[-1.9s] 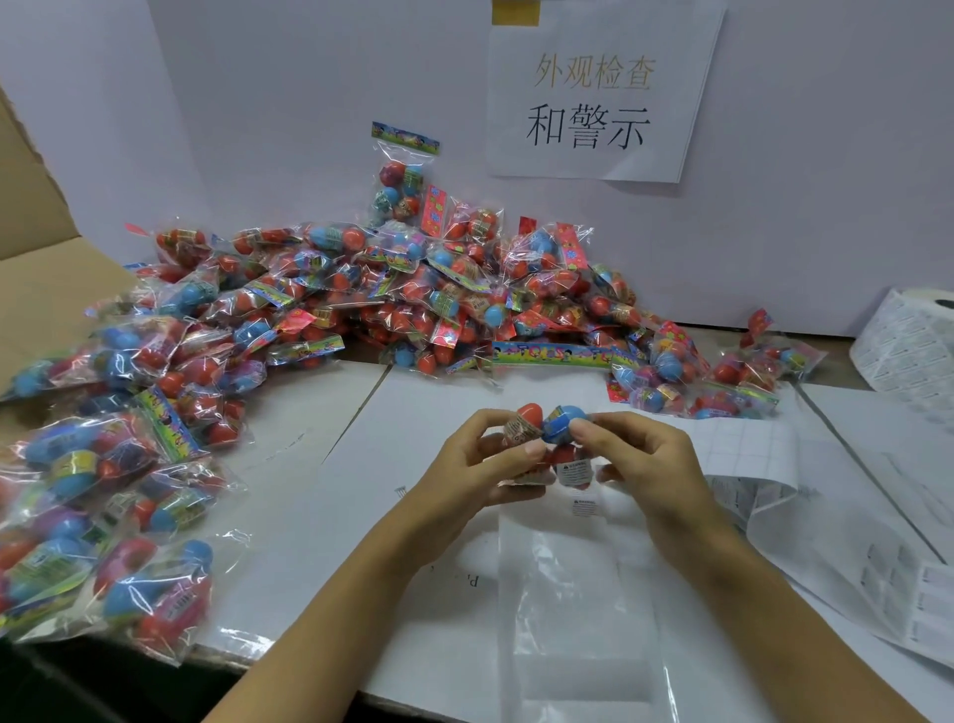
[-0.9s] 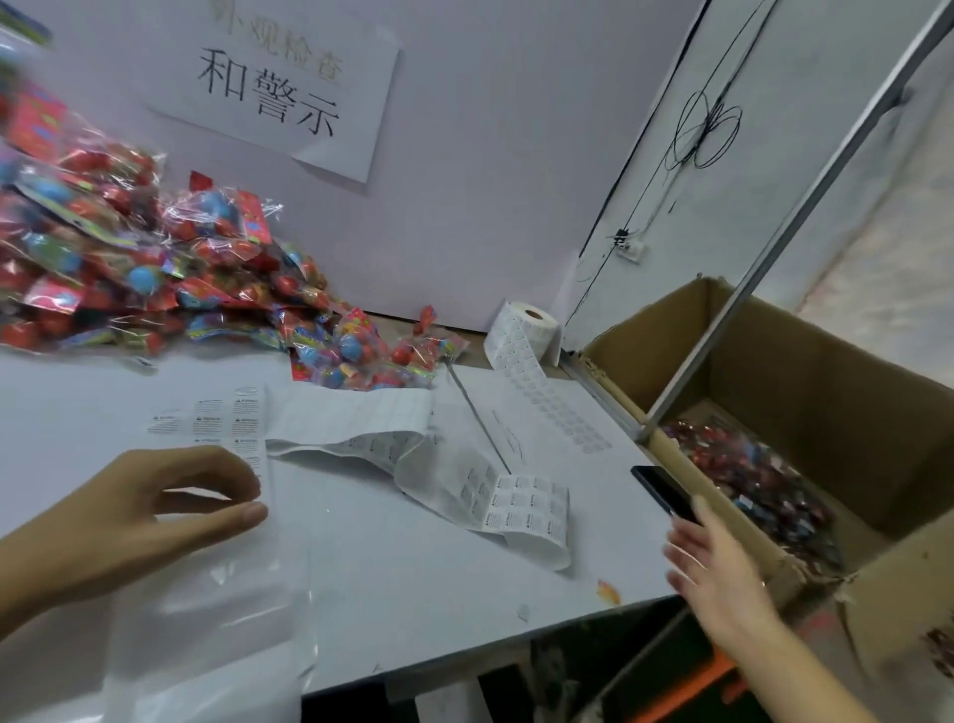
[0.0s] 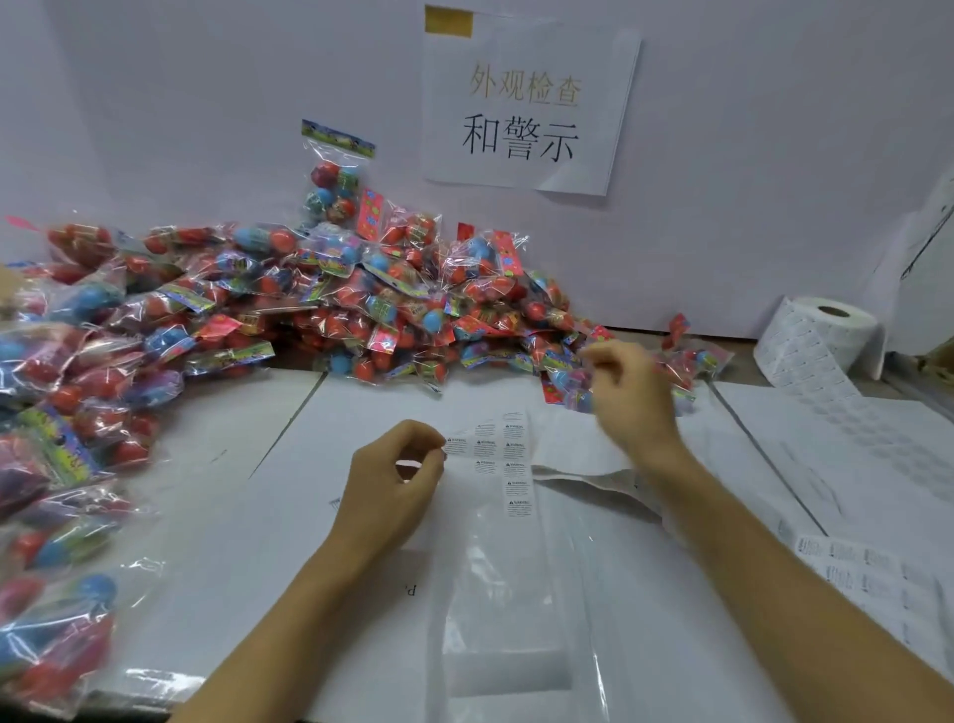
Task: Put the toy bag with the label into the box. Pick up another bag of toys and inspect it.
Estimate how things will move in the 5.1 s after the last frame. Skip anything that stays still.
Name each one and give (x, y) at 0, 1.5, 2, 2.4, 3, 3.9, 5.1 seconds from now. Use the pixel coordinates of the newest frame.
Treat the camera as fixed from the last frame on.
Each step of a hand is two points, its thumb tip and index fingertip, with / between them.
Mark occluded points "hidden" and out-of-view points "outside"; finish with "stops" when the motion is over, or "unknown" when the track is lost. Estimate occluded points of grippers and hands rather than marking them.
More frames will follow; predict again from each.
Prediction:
clear bag of toy eggs: hidden (475, 483) (456, 437) (477, 468) (470, 440) (477, 470) (478, 473)
left hand: (429, 452)/(444, 452) (445, 422)/(451, 426) (443, 425)/(423, 428) (483, 457)/(478, 444) (493, 480)/(480, 424) (465, 438)/(472, 443) (472, 451)/(468, 454)
right hand: (595, 378)/(571, 360) (471, 452)/(481, 385) (487, 438)/(482, 436) (506, 431)/(492, 430) (478, 459)/(472, 460) (472, 483)/(467, 474) (488, 453)/(480, 463)

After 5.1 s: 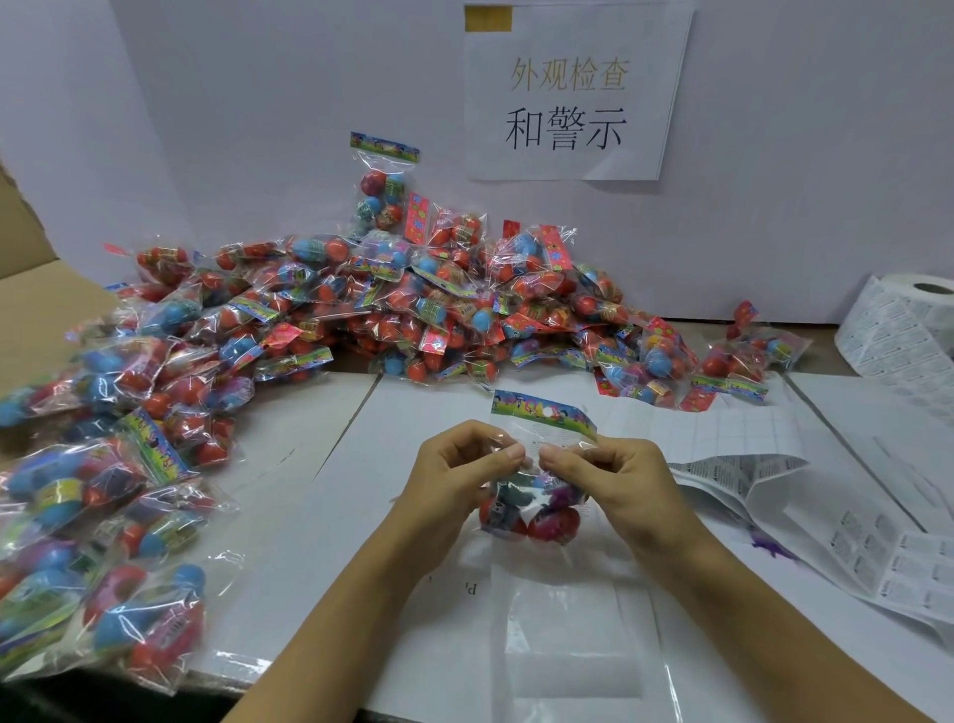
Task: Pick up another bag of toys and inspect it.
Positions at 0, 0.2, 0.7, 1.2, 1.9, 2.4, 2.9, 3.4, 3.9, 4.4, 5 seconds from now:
clear bag of toy eggs: (537, 473) (536, 475) (533, 467) (538, 464) (537, 435) (533, 455) (513, 439) (508, 429) (512, 413) (516, 412) (516, 421)
left hand: (528, 450)/(524, 453) (524, 444)/(525, 452) (517, 442)/(518, 450) (520, 439)/(519, 450) (502, 424)/(494, 416) (512, 443)/(520, 455) (492, 415)/(506, 435) (499, 424)/(501, 415) (522, 458)/(507, 413) (534, 466)/(534, 436) (525, 491)/(534, 458)
right hand: (544, 452)/(536, 462) (547, 447)/(536, 464) (546, 446)/(535, 464) (550, 439)/(539, 449) (551, 441)/(544, 431) (550, 437)/(532, 439) (547, 436)/(524, 445) (545, 442)/(529, 458) (542, 455)/(529, 437) (552, 454)/(533, 446) (524, 484)/(522, 493)

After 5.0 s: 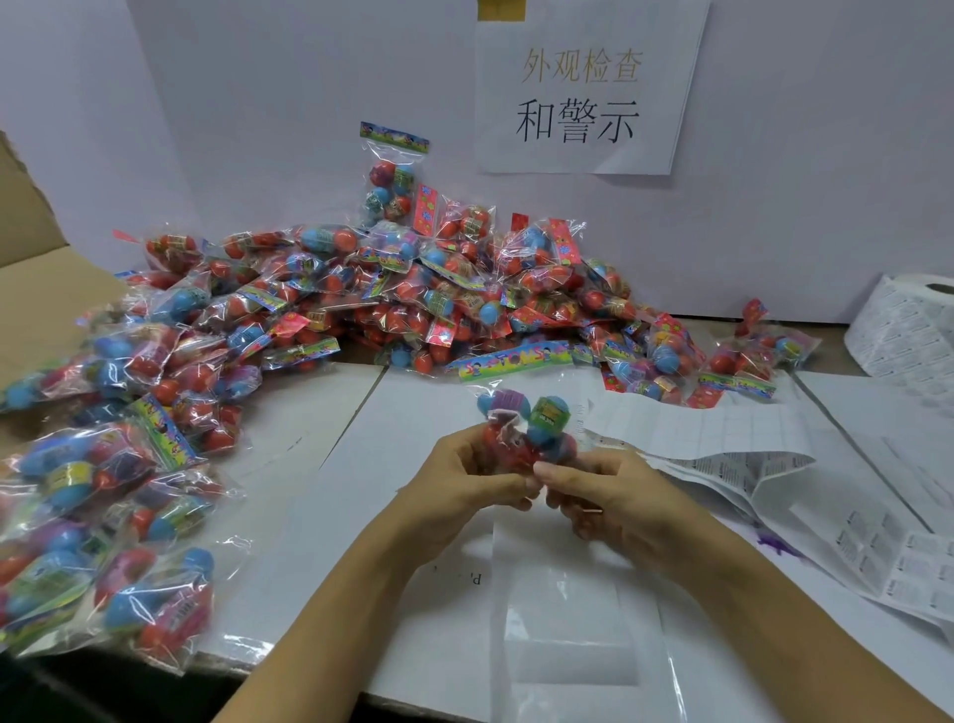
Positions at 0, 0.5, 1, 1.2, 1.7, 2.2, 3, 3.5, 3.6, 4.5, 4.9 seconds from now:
clear bag of toy eggs: (523, 413) (537, 399) (533, 395) (530, 391) (585, 397) (564, 399) (535, 443) (545, 469) (548, 472) (533, 445) (499, 422)
left hand: (531, 484)/(540, 450) (511, 455)/(518, 431) (509, 447)/(506, 414) (509, 443)/(507, 412) (523, 434)/(511, 420) (525, 439)/(521, 455) (518, 411)/(528, 433) (542, 443)/(550, 458) (546, 444)/(552, 460) (536, 439)/(510, 409) (486, 411)/(473, 401)
right hand: (531, 475)/(528, 485) (569, 444)/(542, 462) (573, 441)/(584, 450) (567, 432)/(617, 448) (549, 441)/(541, 418) (561, 448)/(557, 402) (566, 481)/(536, 433) (554, 437)/(538, 452) (550, 444)/(538, 456) (591, 397)/(561, 420) (572, 408)/(556, 429)

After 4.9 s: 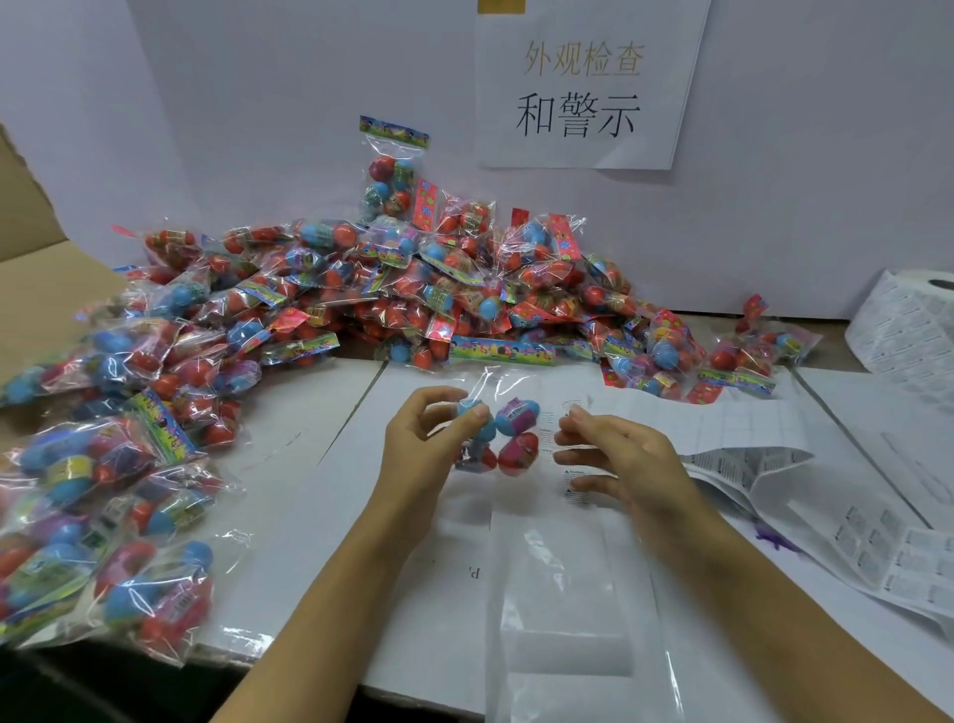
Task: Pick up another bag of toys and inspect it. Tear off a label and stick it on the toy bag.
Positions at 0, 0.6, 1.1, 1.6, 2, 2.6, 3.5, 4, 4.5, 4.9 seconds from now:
clear bag of toy eggs: (498, 417) (427, 412) (435, 404) (432, 417) (432, 417) (432, 417) (432, 417) (435, 406) (501, 403) (552, 423)
strip of label backing sheet: (559, 534) (559, 534) (559, 534) (531, 547) (523, 547) (530, 552) (520, 557) (538, 548) stops
small white label: hidden hidden hidden hidden hidden (544, 468) (542, 443) (561, 429) (604, 374) (627, 367)
left hand: (485, 406)/(472, 396) (419, 417)/(368, 383) (548, 491)/(496, 476) (525, 478)/(525, 440) (524, 477)/(533, 447) (529, 490)/(526, 413) (546, 446)/(548, 451) (484, 442)/(479, 396) (494, 432)/(515, 405) (547, 439)/(514, 379)
right hand: (571, 404)/(555, 424) (594, 416)/(581, 424) (595, 421)/(582, 427) (550, 453)/(550, 441) (551, 466)/(548, 459) (547, 466)/(551, 463) (536, 456)/(547, 451) (558, 431)/(563, 440) (562, 416)/(604, 374) (559, 432)/(624, 370)

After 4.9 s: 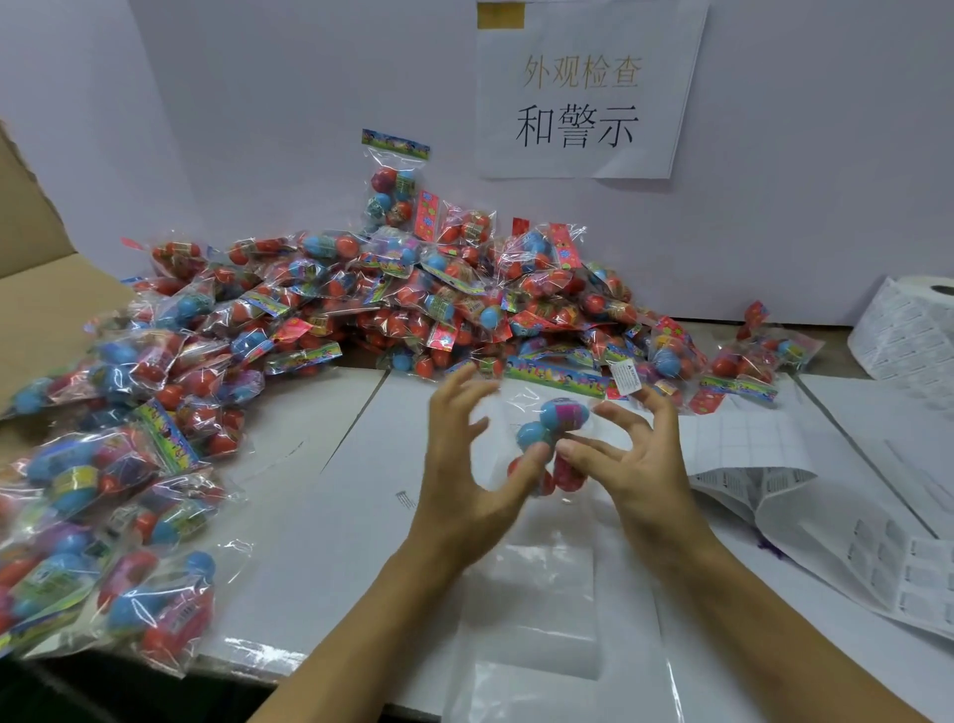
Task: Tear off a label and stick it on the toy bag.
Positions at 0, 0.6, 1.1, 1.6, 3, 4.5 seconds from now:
clear bag of toy eggs: (552, 432) (549, 463) (540, 463) (546, 459) (505, 421) (497, 408)
small white label: (626, 376) (608, 397) (594, 395) (607, 393) (540, 468) (533, 444)
left hand: (547, 449)/(513, 388) (524, 440)/(539, 456) (551, 471)/(535, 458) (564, 491)/(541, 438) (544, 460)/(522, 418) (525, 437)/(522, 408)
right hand: (559, 441)/(624, 379) (559, 440)/(601, 394) (556, 438)/(593, 394) (556, 436)/(607, 393) (544, 461)/(548, 469) (549, 445)/(541, 453)

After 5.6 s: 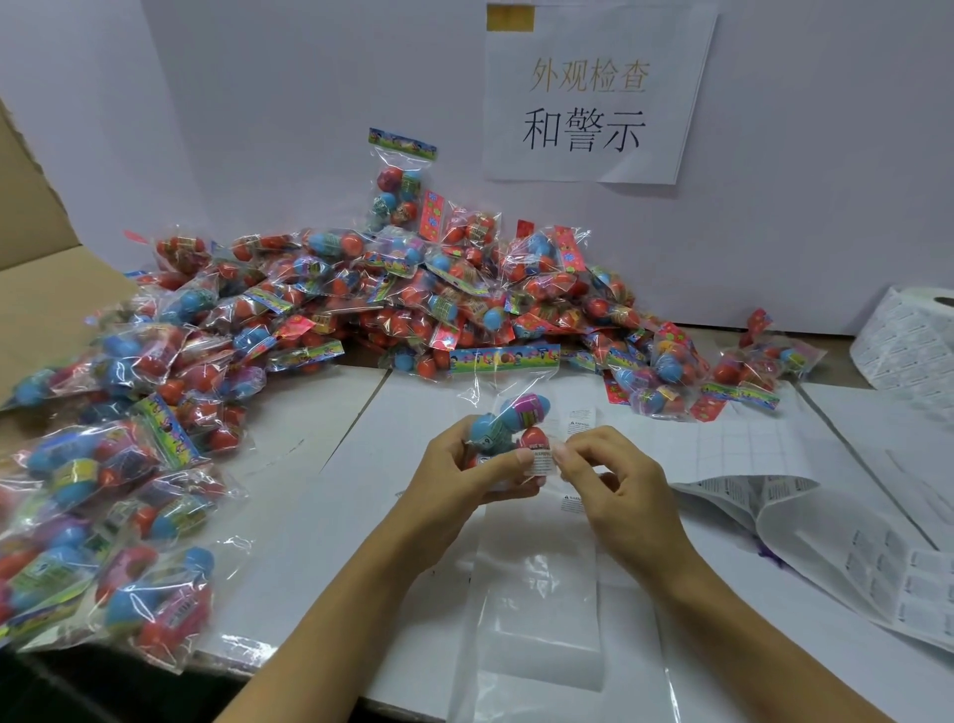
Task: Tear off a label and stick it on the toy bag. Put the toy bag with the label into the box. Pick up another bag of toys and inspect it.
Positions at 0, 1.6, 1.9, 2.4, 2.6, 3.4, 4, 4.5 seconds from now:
clear bag of toy eggs: (648, 394) (648, 394) (648, 394) (648, 394) (632, 371) (630, 350) (590, 330) (513, 451)

